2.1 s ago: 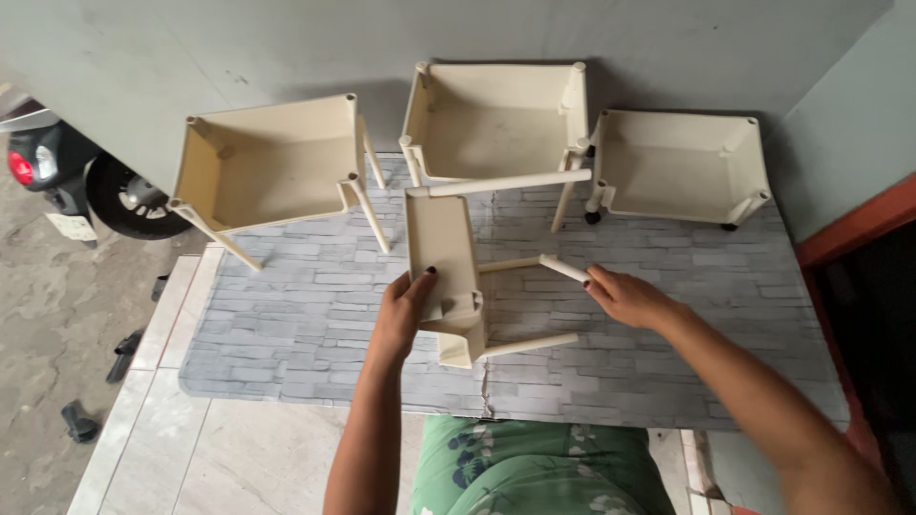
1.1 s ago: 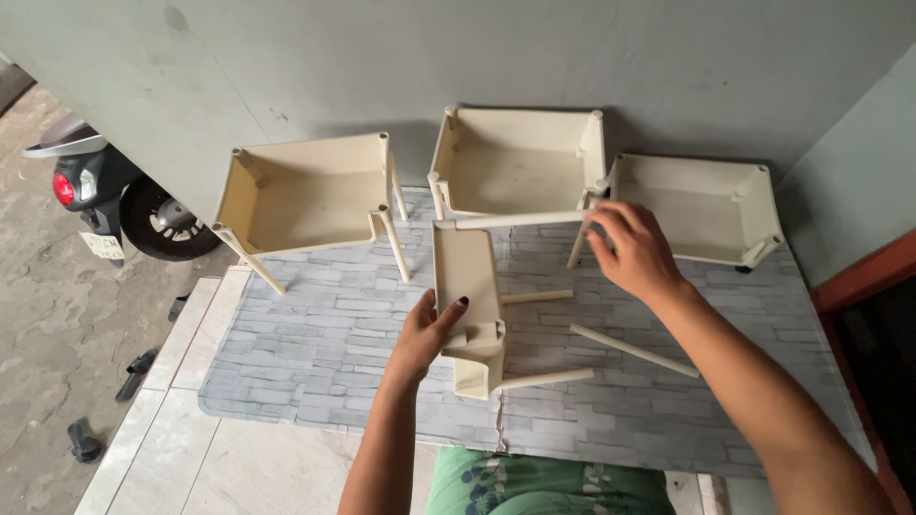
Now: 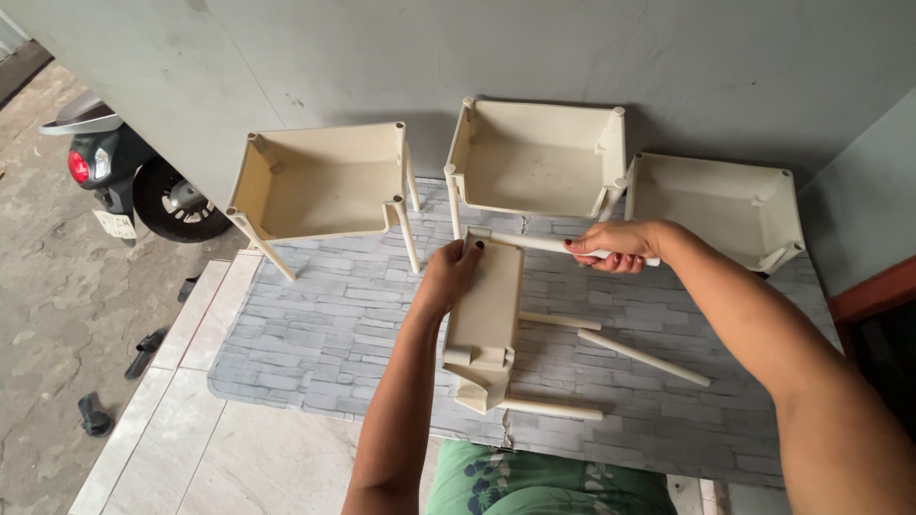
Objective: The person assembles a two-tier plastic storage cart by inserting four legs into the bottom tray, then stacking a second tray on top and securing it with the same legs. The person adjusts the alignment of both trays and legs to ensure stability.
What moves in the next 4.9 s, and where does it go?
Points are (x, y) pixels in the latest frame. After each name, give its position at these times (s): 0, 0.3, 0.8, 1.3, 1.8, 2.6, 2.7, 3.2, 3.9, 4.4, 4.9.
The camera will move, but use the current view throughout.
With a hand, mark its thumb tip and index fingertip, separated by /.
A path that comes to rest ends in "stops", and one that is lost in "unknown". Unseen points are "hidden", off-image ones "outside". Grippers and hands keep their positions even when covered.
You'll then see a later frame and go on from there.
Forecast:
cream plastic tray: (484, 318) (484, 318) (484, 320) (491, 321) (486, 322) (489, 310) (479, 309) (493, 299) (488, 295) (497, 294) (501, 292)
cream plastic leg tube: (570, 248) (561, 244) (568, 253) (600, 257) (619, 323) (649, 311) stops
cream plastic leg tube: (552, 409) (552, 409) (552, 409) (552, 409) (552, 409) (574, 425) (576, 427) (573, 415) (591, 394) (574, 398) (598, 388)
left hand: (479, 246)/(480, 263) (478, 243)/(480, 261) (481, 244)/(482, 260) (483, 244)/(482, 263) (479, 248)/(480, 249) (512, 411)/(500, 396) (516, 403)/(507, 391) (523, 397)/(514, 394) (524, 388)/(519, 387) (529, 391)/(524, 389) (521, 385)/(515, 382)
right hand: (565, 245)/(594, 264) (568, 252)/(587, 247) (570, 253)/(588, 268) (621, 272)/(630, 267) (636, 342)/(643, 331) (559, 410)/(553, 397) (558, 412)/(550, 398) (542, 416)/(550, 412) (551, 406)/(555, 394) (554, 401)/(569, 416) (581, 395)/(581, 386)

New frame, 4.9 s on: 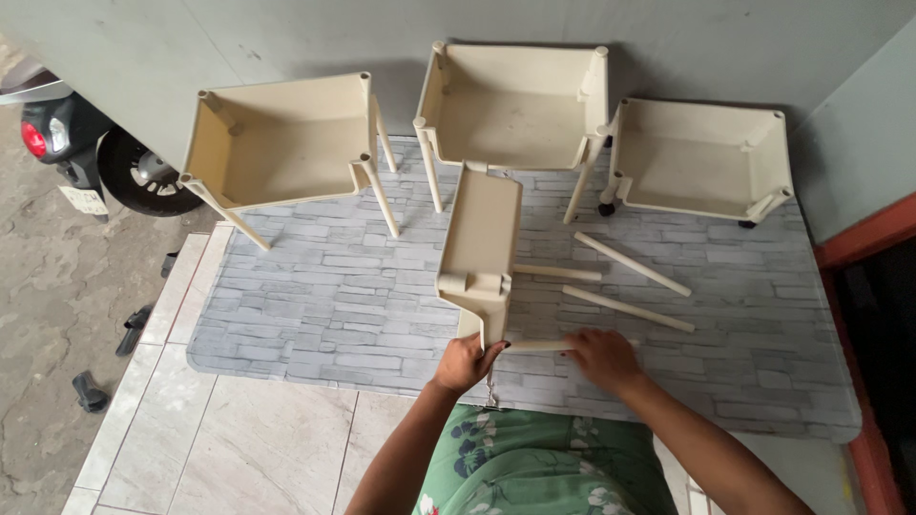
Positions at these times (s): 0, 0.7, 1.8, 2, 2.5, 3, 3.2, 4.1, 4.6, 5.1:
cream plastic leg tube: (564, 345) (560, 309) (734, 228) (746, 236) (598, 283) (527, 320) (526, 318) (530, 325) (525, 319) (528, 318)
left hand: (504, 346)/(498, 344) (449, 337)/(465, 308) (439, 279)/(466, 296) (440, 277)/(467, 296) (442, 276)/(468, 295) (442, 277)/(470, 297) (441, 277)/(469, 297) (451, 286)/(473, 300) stops
right hand: (567, 352)/(567, 343) (588, 322)/(578, 300) (729, 238)/(710, 228) (714, 247)/(702, 232) (596, 310)/(585, 302) (560, 342)/(537, 307) (556, 340)/(534, 307) (549, 333)/(539, 333) (555, 338)/(538, 311) (549, 329)/(539, 319)

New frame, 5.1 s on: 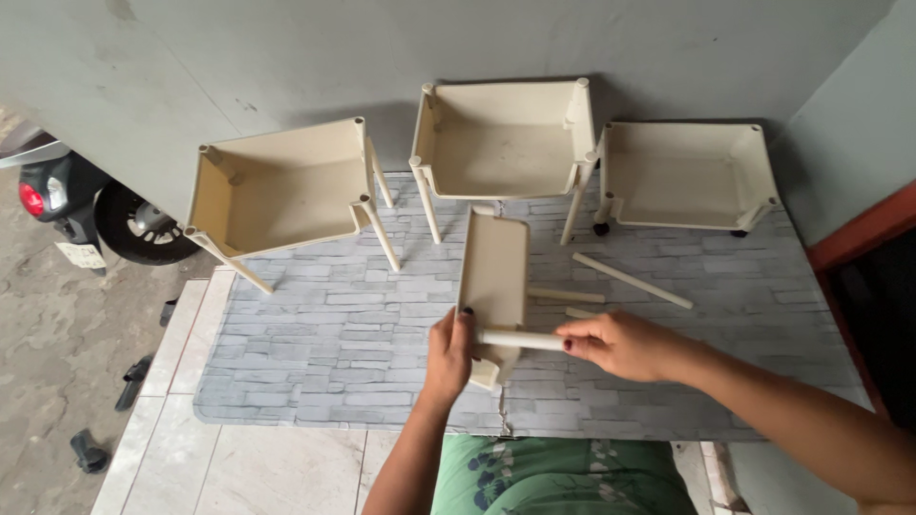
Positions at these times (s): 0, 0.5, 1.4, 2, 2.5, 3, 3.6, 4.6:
cream plastic tray: (492, 293) (471, 285) (473, 283) (485, 309) (484, 317) (485, 321) (484, 321) (482, 314)
cream plastic leg tube: (582, 313) (582, 313) (650, 290) (583, 344) (545, 334) (531, 337) (547, 336) (560, 339)
cream plastic leg tube: (544, 340) (558, 333) (559, 339) (570, 402) (557, 425) (547, 440) (546, 439) (524, 438)
cream plastic leg tube: (565, 295) (556, 289) (555, 284) (561, 221) (560, 233) (566, 243) (566, 243) (559, 253)
left hand: (462, 312)/(481, 323) (454, 305)/(449, 277) (468, 215)/(474, 223) (466, 306)/(473, 311) (466, 326)/(475, 329) (460, 321)/(469, 330) (459, 317)/(464, 323) (487, 330)/(474, 317)
right hand: (565, 349)/(553, 340) (634, 296)/(627, 292) (644, 292)/(644, 288) (582, 321)/(570, 295) (569, 324)/(550, 302) (563, 345)/(543, 318) (587, 351)/(568, 315) (584, 353)/(564, 344)

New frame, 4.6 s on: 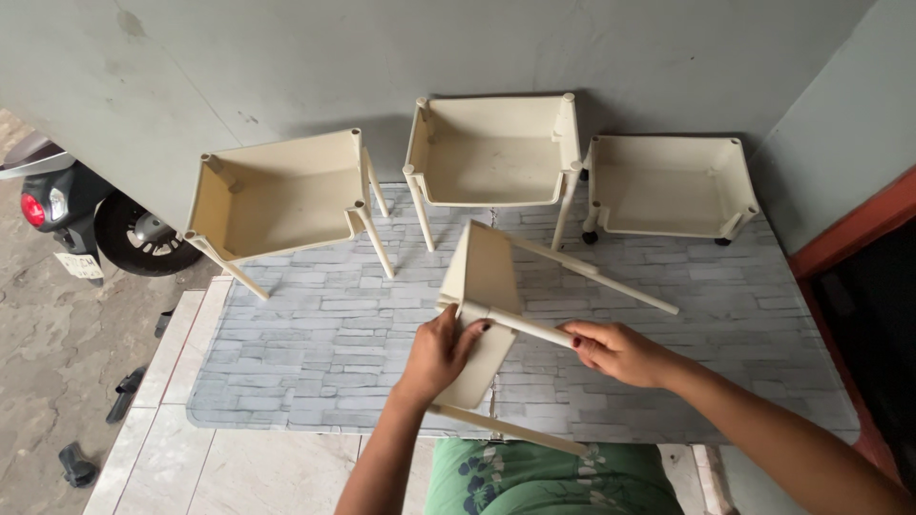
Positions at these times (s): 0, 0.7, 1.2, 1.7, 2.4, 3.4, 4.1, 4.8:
cream plastic tray: (477, 312) (440, 320) (434, 308) (429, 303) (435, 301) (460, 304) stops
cream plastic leg tube: (551, 335) (534, 311) (507, 234) (494, 219) (507, 216) hidden (524, 262) (524, 261)
cream plastic leg tube: (624, 289) (622, 280) (605, 284) (589, 309) (525, 328) (549, 327) (566, 320) (518, 362)
cream plastic leg tube: (515, 431) (507, 425) (524, 364) (514, 331) (524, 328) (524, 218) (517, 214) (528, 211)
cream plastic leg tube: (551, 255) (527, 246) (516, 284) (512, 289) (514, 292) (533, 362) (537, 389) (518, 390)
left hand: (481, 325)/(469, 314) (439, 306)/(436, 305) (416, 245)/(426, 253) (398, 253)/(413, 249) (431, 382)/(429, 363) (468, 375)/(456, 392) (475, 320)/(461, 341) (404, 354)/(444, 356)
right hand: (575, 351)/(556, 343) (618, 299)/(609, 292) (628, 305)/(624, 291) (618, 349)/(610, 331) (560, 360)/(549, 342) (578, 357)/(567, 336) (598, 358)/(588, 338) (567, 393)/(558, 370)

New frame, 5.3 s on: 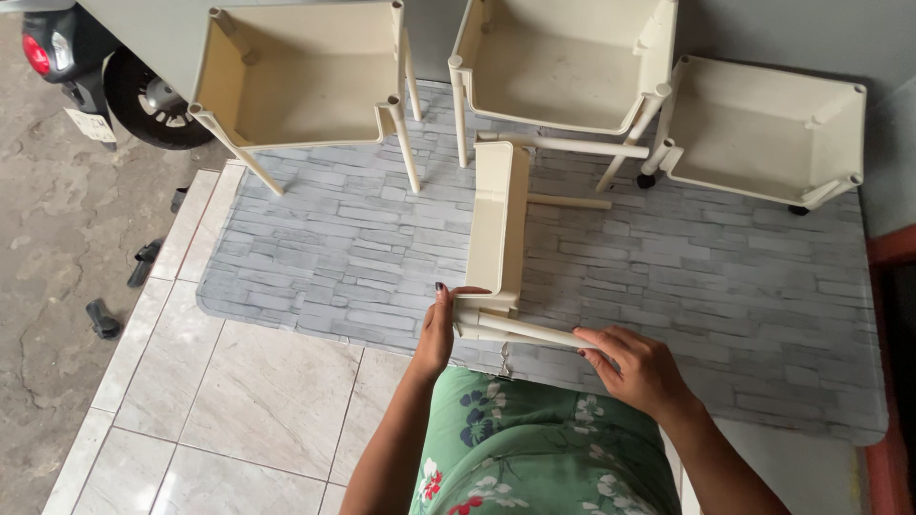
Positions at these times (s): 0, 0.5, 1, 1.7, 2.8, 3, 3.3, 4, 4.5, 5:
cream plastic tray: (495, 233) (496, 237) (501, 238) (492, 239) (491, 236) (491, 234) (487, 233) (484, 239) (485, 238) (478, 246)
cream plastic leg tube: (587, 146) (587, 150) (596, 156) (578, 150) (577, 149) (580, 148) (570, 147) (569, 146) (568, 146) (557, 150)
cream plastic leg tube: (527, 340) (534, 344) (534, 347) (528, 343) (523, 341) (525, 341) (534, 339) (552, 343) stops
left hand: (440, 284)/(487, 294) (452, 297)/(466, 294) (460, 307)/(463, 293) (461, 295)/(476, 315) (460, 292)/(476, 306) (461, 291)/(476, 307) (454, 292)/(473, 297) (457, 332)/(454, 317) (452, 329)/(452, 323) (445, 336)/(446, 332)
right hand: (583, 354)/(576, 332) (589, 347)/(583, 327) (585, 349)/(579, 331) (584, 344)/(570, 326) (576, 337)/(564, 322) (574, 336)/(564, 324) (579, 329)/(570, 302) (663, 342)/(655, 329) (665, 351)/(656, 336) (664, 350)/(658, 332)

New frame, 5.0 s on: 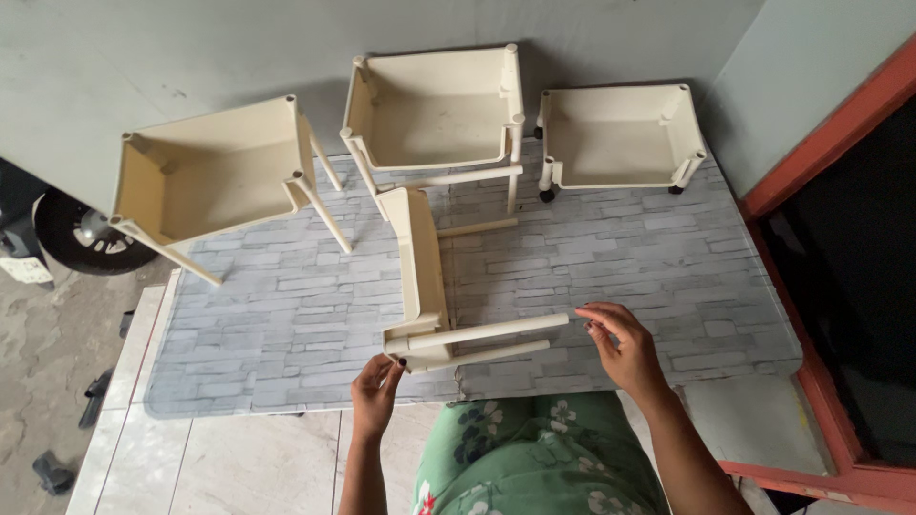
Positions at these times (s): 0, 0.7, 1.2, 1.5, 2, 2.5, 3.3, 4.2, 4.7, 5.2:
cream plastic tray: (417, 275) (449, 296) (473, 277) (484, 276) (573, 211) (613, 222) (616, 222) (616, 222) (624, 228) (625, 225)
cream plastic leg tube: (477, 227) (498, 241) hidden hidden hidden (498, 301) (516, 296) (516, 296) (525, 308) (527, 305)
cream plastic leg tube: (490, 329) (537, 243) (586, 209) (589, 189) hidden hidden hidden hidden hidden hidden
cream plastic leg tube: (465, 177) (439, 189) (462, 176) (471, 177) hidden hidden hidden hidden hidden hidden
cream plastic leg tube: (499, 353) (560, 334) (597, 311) (616, 301) (655, 306) (699, 312) (703, 302) (703, 302) (711, 307) (714, 308)
left hand: (401, 364)/(401, 361) (471, 343)/(467, 343) (499, 297)/(500, 286) (396, 279)/(368, 259) (446, 264)/(441, 246) (494, 242)/(488, 235) (482, 305)/(479, 277) (522, 327)/(508, 303) (498, 265)/(516, 246) (514, 258)/(540, 268)
right hand: (589, 324)/(579, 310) (585, 341)/(573, 321) (559, 353)/(565, 322) (583, 347)/(588, 314) (668, 307)/(666, 291) (713, 294)/(696, 295) (673, 337)/(684, 315) (678, 333)/(686, 303) (821, 277)/(760, 248) (780, 256)/(726, 250)

